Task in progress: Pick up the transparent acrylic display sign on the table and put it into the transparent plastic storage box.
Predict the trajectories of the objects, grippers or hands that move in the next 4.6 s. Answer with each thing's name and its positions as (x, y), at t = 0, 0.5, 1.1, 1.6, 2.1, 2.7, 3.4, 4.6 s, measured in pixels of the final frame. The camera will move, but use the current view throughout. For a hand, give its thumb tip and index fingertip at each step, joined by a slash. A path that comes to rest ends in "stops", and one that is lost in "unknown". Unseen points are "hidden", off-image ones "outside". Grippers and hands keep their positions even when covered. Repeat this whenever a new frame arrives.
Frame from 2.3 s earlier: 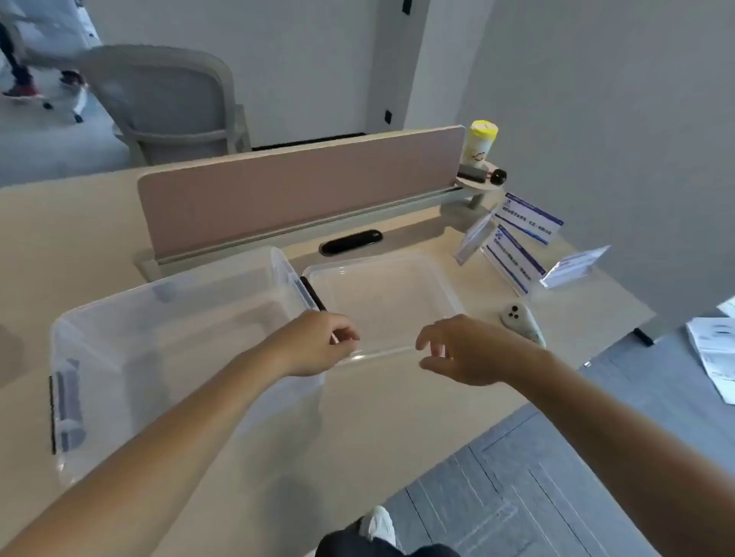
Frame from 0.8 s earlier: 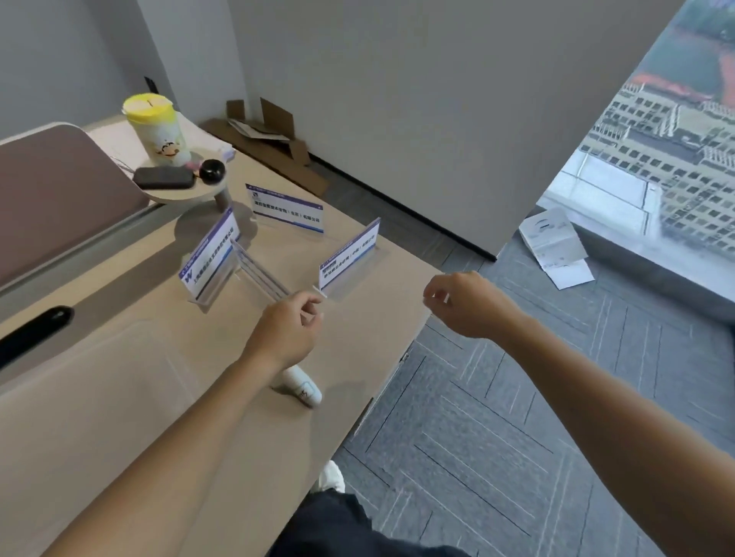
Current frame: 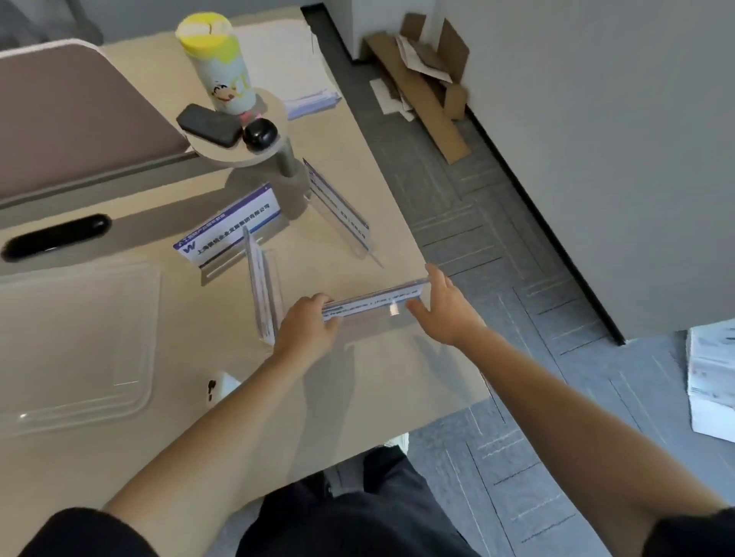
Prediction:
acrylic display sign with white and purple card: (374, 303) (381, 298) (307, 320) (96, 488) outside outside outside outside
left hand: (339, 314)/(331, 300) (333, 310)/(332, 316) (251, 357)/(241, 370) outside outside outside outside outside
right hand: (408, 298)/(427, 268) (407, 289)/(423, 266) (316, 297)/(353, 253) (57, 442)/(117, 369) outside outside outside outside

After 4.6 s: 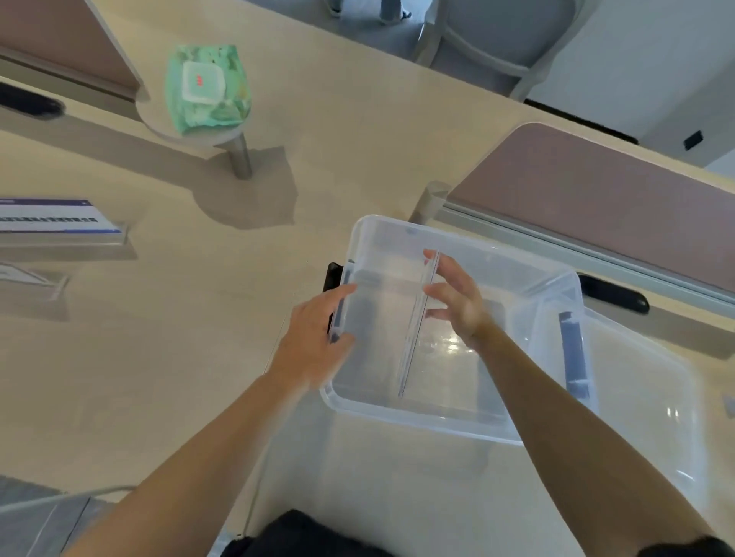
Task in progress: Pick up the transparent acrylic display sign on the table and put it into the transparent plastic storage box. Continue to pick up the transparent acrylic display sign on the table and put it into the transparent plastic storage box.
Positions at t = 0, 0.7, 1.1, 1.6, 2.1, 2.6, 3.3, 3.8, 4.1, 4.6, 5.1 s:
acrylic display sign with white and purple card: (418, 324) (385, 329) (383, 327) (365, 321) (361, 320) (364, 314) stops
left hand: (345, 338)/(360, 286) (345, 334)/(358, 286) (344, 334)/(355, 285) (342, 333)/(354, 286) (343, 333)/(357, 284) (364, 330)/(359, 285) (607, 478)/(606, 462) outside outside outside outside
right hand: (424, 289)/(421, 255) (390, 300)/(400, 268) (373, 343)/(381, 287) (354, 337)/(361, 280) (349, 336)/(358, 281) (416, 328)/(421, 309) outside outside outside outside outside

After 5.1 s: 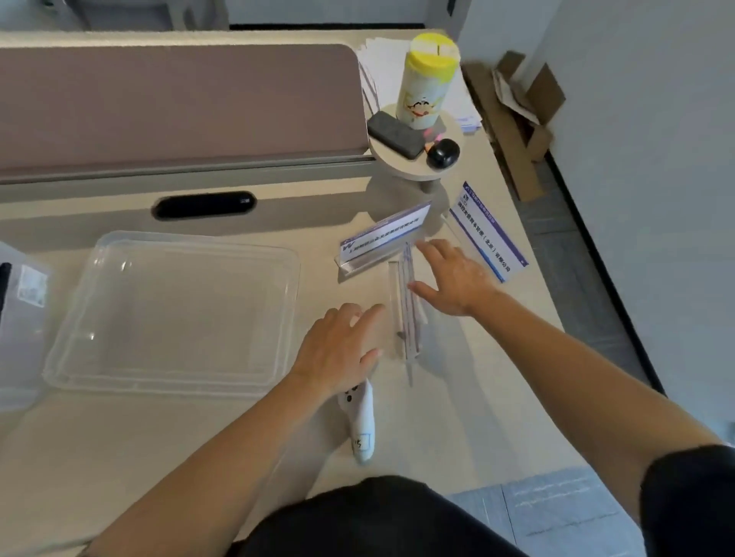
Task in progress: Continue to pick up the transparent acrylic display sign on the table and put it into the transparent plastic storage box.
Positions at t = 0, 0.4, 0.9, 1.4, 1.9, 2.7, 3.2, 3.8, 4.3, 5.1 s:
acrylic display sign with white and purple card: (410, 304) (408, 299) (408, 303) (373, 291) (186, 345) outside outside outside outside outside
left hand: (378, 349)/(380, 306) (411, 368)/(412, 329) (412, 365)/(406, 345) (390, 377)/(380, 358) (161, 465)/(89, 404) outside outside outside outside outside
right hand: (409, 284)/(418, 243) (400, 288)/(398, 230) (398, 271)/(398, 239) (348, 263)/(351, 207) (137, 293)/(173, 249) outside outside outside outside outside

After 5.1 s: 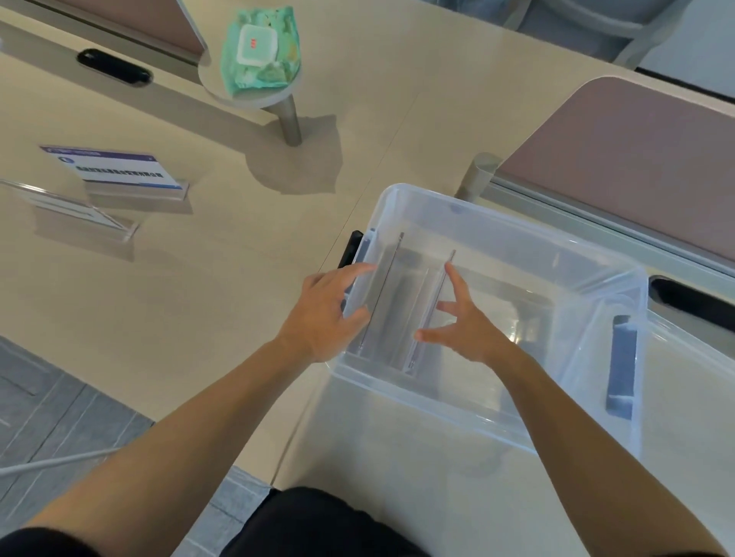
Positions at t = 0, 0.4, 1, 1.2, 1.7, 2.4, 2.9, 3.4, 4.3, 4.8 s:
acrylic display sign with white and purple card: (431, 312) (417, 306) (409, 303) (409, 303) (410, 309) stops
left hand: (359, 305)/(372, 264) (359, 305)/(373, 264) (359, 306)/(371, 263) (360, 307)/(371, 262) (418, 339)/(428, 307) outside outside outside outside outside
right hand: (410, 337)/(439, 264) (397, 327)/(424, 257) (386, 324)/(419, 256) (383, 325)/(418, 254) (494, 368)/(500, 354) outside outside outside outside outside

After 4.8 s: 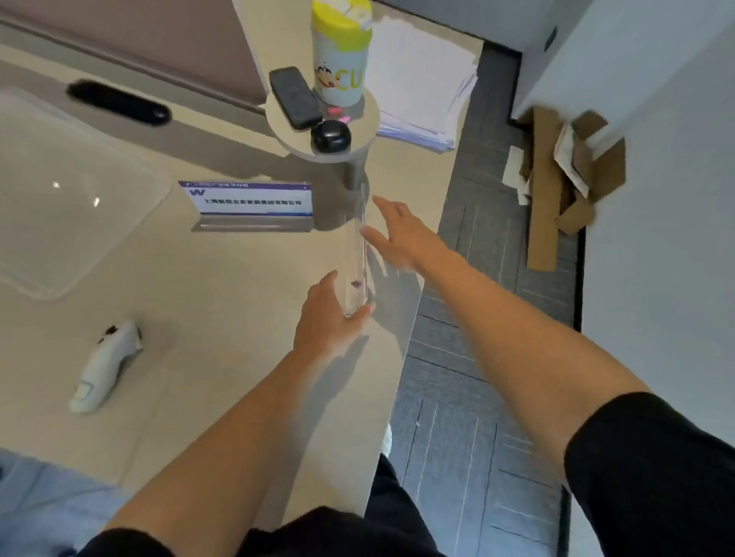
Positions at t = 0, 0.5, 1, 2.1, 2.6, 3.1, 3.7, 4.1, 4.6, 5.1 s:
acrylic display sign with white and purple card: (361, 247) (360, 240) (304, 303) outside outside outside outside outside outside outside
left hand: (376, 302)/(335, 272) (362, 287)/(356, 270) (286, 350)/(295, 330) outside outside outside outside outside outside outside
right hand: (361, 229)/(377, 199) (350, 205)/(356, 189) (289, 235)/(299, 232) outside outside outside outside outside outside outside

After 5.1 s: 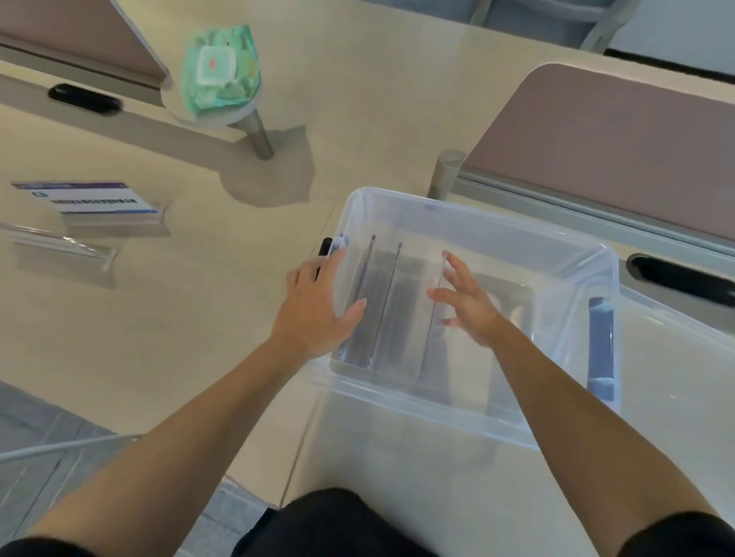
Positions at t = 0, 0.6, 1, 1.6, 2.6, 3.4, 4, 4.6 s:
acrylic display sign with white and purple card: (434, 316) (427, 315) (416, 314) (414, 312) (419, 309) (419, 309) hidden hidden
left hand: (361, 298)/(339, 245) (354, 297)/(339, 247) (353, 297)/(340, 247) (353, 298)/(340, 247) (530, 476)/(532, 471) outside outside outside
right hand: (426, 292)/(438, 252) (412, 331)/(429, 270) (399, 329)/(420, 268) (398, 326)/(419, 266) outside outside outside outside

